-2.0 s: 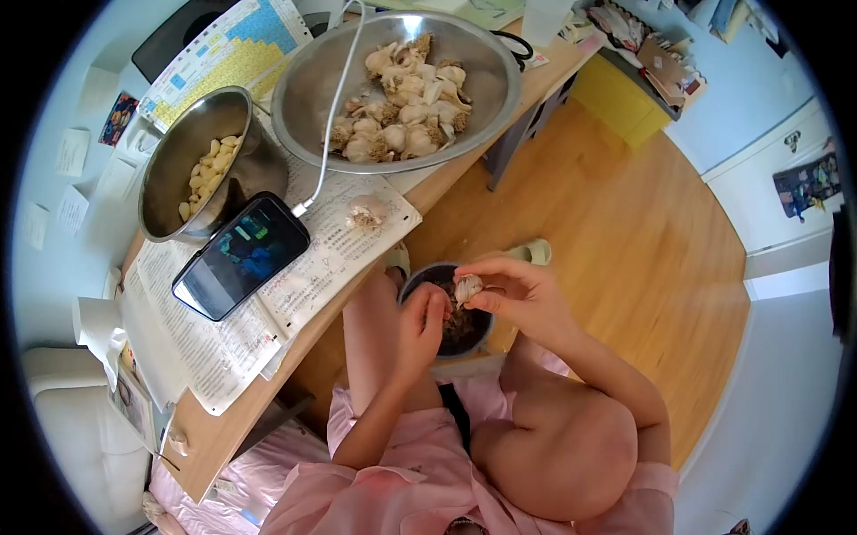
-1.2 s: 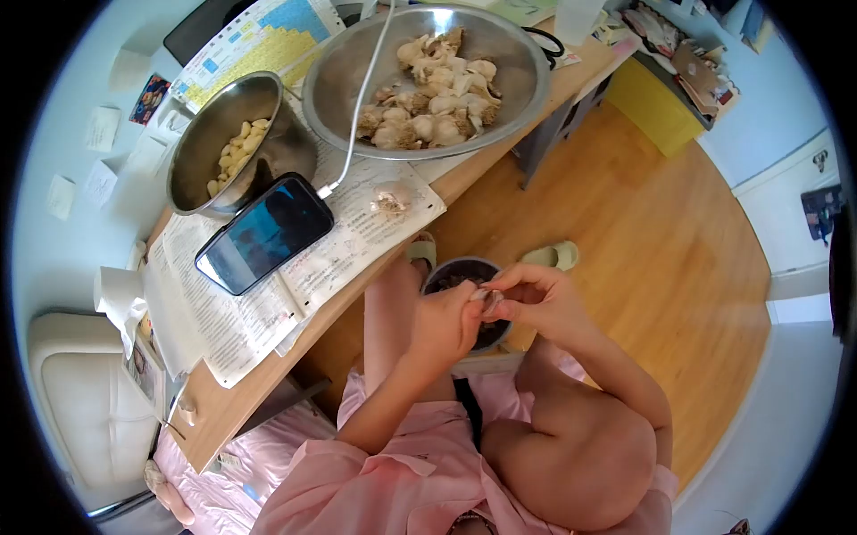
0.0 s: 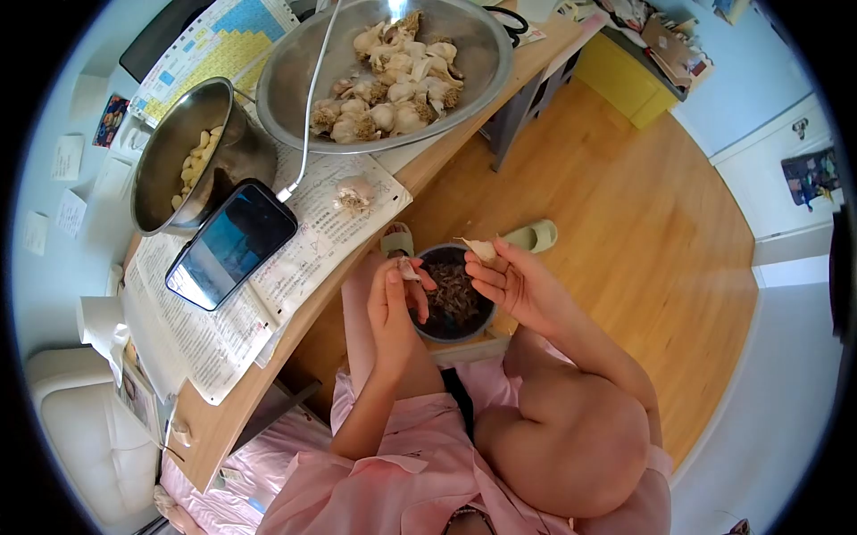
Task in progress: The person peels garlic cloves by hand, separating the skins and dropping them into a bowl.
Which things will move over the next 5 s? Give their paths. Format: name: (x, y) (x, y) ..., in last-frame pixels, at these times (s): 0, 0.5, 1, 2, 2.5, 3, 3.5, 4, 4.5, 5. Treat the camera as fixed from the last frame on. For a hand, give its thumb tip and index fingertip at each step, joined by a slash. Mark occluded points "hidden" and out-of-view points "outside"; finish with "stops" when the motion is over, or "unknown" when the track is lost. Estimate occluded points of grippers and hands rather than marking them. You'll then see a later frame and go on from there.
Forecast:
garlic clove: (408, 270) (427, 274) (437, 282) (455, 288) (464, 300) (455, 289) (464, 261) (467, 269) (489, 295) hidden
left hand: (387, 269)/(418, 265) (412, 270)/(430, 264) (445, 293)/(435, 274) (448, 296)/(447, 286) (452, 309)/(455, 300) (442, 306)/(448, 292) (437, 294)/(434, 280) (450, 285)/(452, 271) (460, 286)/(458, 282) (455, 292)/(451, 292)
right hand: (505, 237)/(477, 243) (498, 238)/(487, 248) (477, 282)/(481, 273) (472, 290)/(467, 280) (465, 287)/(450, 292) (463, 289)/(452, 283) (481, 262)/(461, 248) (476, 272)/(463, 263) (496, 300)/(483, 284) outside/(490, 531)

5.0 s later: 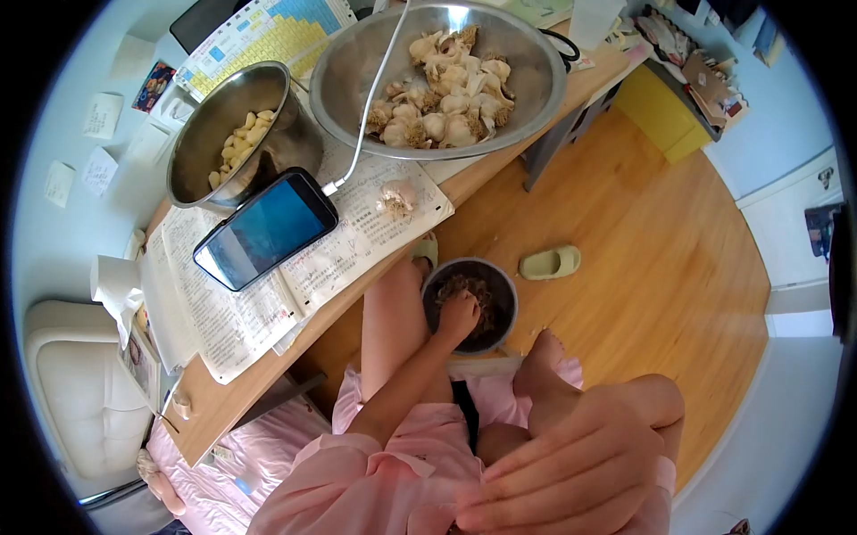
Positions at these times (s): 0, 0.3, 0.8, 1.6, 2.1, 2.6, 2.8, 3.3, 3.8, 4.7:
garlic clove: hidden hidden hidden hidden hidden (514, 309) (515, 309) (531, 277) (518, 285) (505, 302)
left hand: (476, 306)/(472, 306) (478, 310)/(475, 311) (482, 314)/(480, 315) (483, 314)/(482, 315) (487, 311)/(484, 313) (503, 313)/(509, 289) (508, 313)/(510, 302) (469, 293)/(470, 288) (481, 301)/(480, 291) (500, 306)/(495, 313)
right hand: outside outside outside (574, 534)/(585, 532) (629, 533)/(587, 534) (519, 323)/(521, 312) (521, 321)/(522, 309) (539, 276)/(533, 273) (530, 286)/(520, 279) (513, 301)/(513, 299)

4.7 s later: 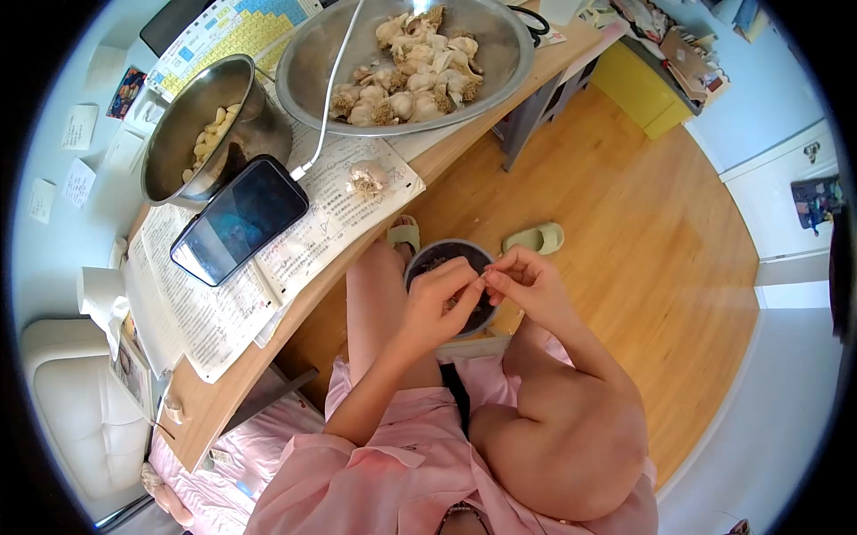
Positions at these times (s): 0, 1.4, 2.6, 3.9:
left hand: (479, 281)/(474, 289) (454, 278)/(449, 282) (461, 288)/(462, 281) (475, 302)/(475, 294)
right hand: (492, 275)/(492, 274) (500, 271)/(490, 251) (499, 269)/(494, 270) (499, 278)/(492, 272)

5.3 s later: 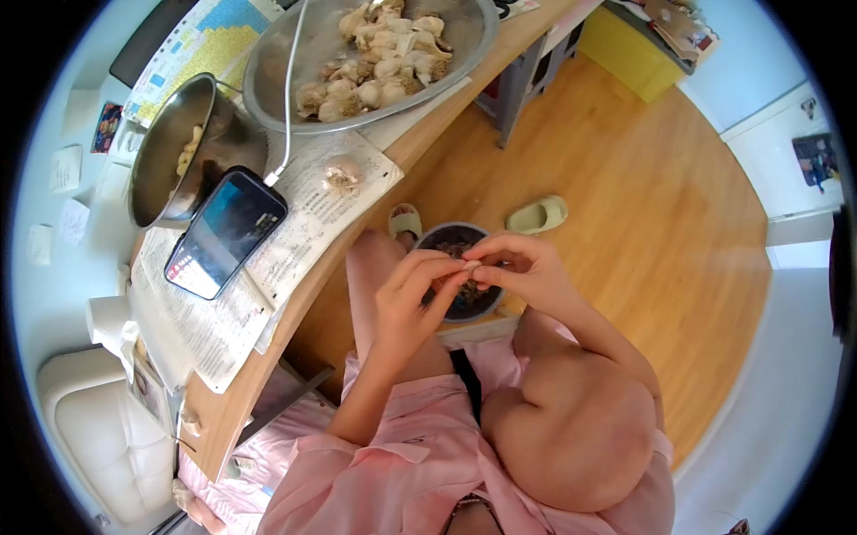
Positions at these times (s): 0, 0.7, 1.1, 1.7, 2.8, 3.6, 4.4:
garlic clove: (471, 266) (469, 293) (458, 282) (463, 263) (479, 236) (490, 226) (482, 245)
left hand: (460, 276)/(458, 267) (463, 293)/(462, 285) (457, 285)/(456, 280) (449, 263)/(452, 261) (452, 267)/(443, 261) (463, 261)/(463, 259) (460, 263)/(460, 259)
right hand: (481, 276)/(471, 254) (480, 290)/(477, 284) (470, 289)/(465, 276) (475, 262)/(466, 252) (491, 236)/(476, 223) (500, 230)/(486, 221) (482, 260)/(480, 234)

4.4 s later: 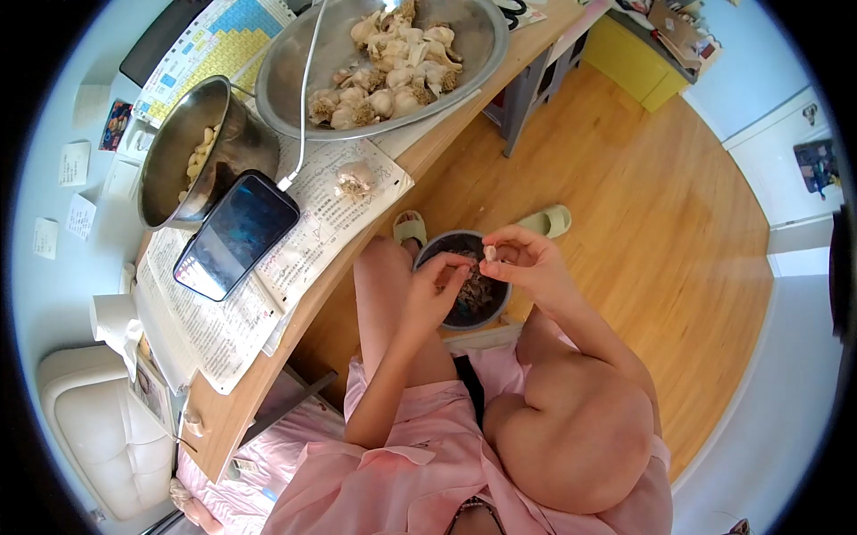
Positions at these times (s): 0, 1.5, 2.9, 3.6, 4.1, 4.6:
garlic clove: (490, 253) (477, 266) (476, 270) (483, 266) stops
left hand: (467, 270)/(467, 266) (466, 270)/(464, 263) (465, 273)/(465, 273) (469, 271)/(464, 265) (456, 263)/(453, 260) (447, 265)/(448, 261)
right hand: (489, 267)/(488, 242) (485, 265)/(468, 253) (485, 279)/(478, 263) (484, 279)/(475, 252) stops

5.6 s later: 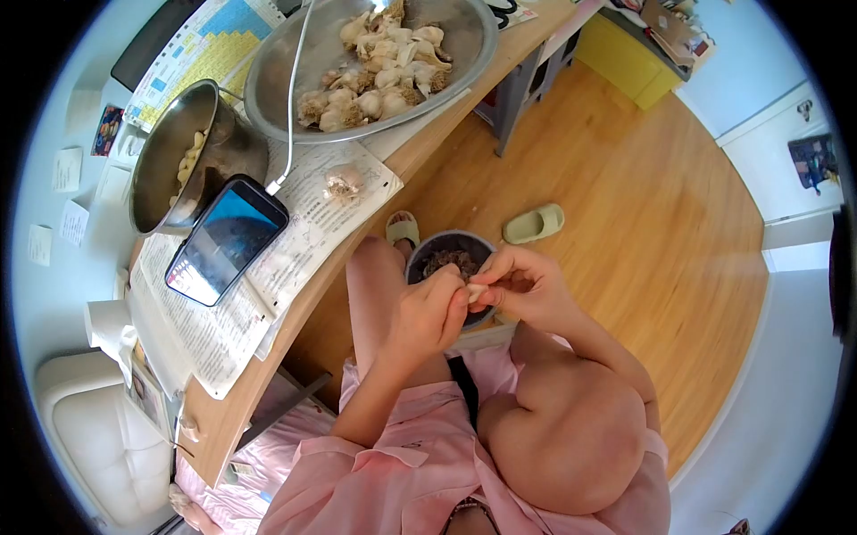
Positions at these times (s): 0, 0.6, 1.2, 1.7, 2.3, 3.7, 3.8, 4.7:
garlic clove: (475, 292) (471, 287) (473, 286) (473, 289) (470, 283) (461, 269) (415, 275) hidden
left hand: (467, 288)/(459, 292) (457, 275)/(459, 290) (466, 279)/(465, 277) (463, 279)/(467, 280) (457, 282)/(462, 277) (451, 266)/(452, 260) (452, 269)/(449, 269) (448, 272)/(451, 269)
right hand: (483, 295)/(480, 282) (482, 293)/(479, 281) (483, 300)/(485, 264) (480, 303)/(483, 290) (484, 286)/(481, 269) (462, 283)/(451, 260) (430, 286)/(408, 260) (346, 209)/(335, 167)

